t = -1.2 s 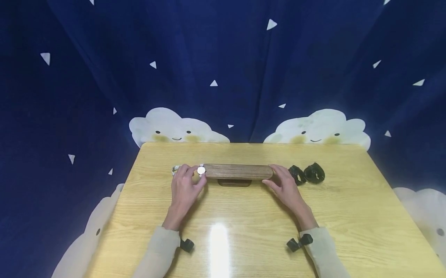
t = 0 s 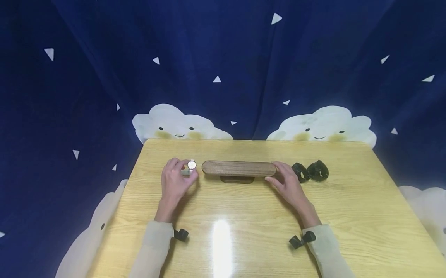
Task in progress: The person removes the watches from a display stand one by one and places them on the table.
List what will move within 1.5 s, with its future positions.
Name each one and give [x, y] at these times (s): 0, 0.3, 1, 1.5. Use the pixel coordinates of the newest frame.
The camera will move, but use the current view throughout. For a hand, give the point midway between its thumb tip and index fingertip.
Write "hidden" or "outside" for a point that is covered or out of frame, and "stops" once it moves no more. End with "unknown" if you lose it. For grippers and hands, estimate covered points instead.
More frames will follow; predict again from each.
wristwatch with round white face: [192, 165] [189, 166] [177, 170] [173, 175]
left hand: [194, 166] [191, 167] [179, 171] [175, 174]

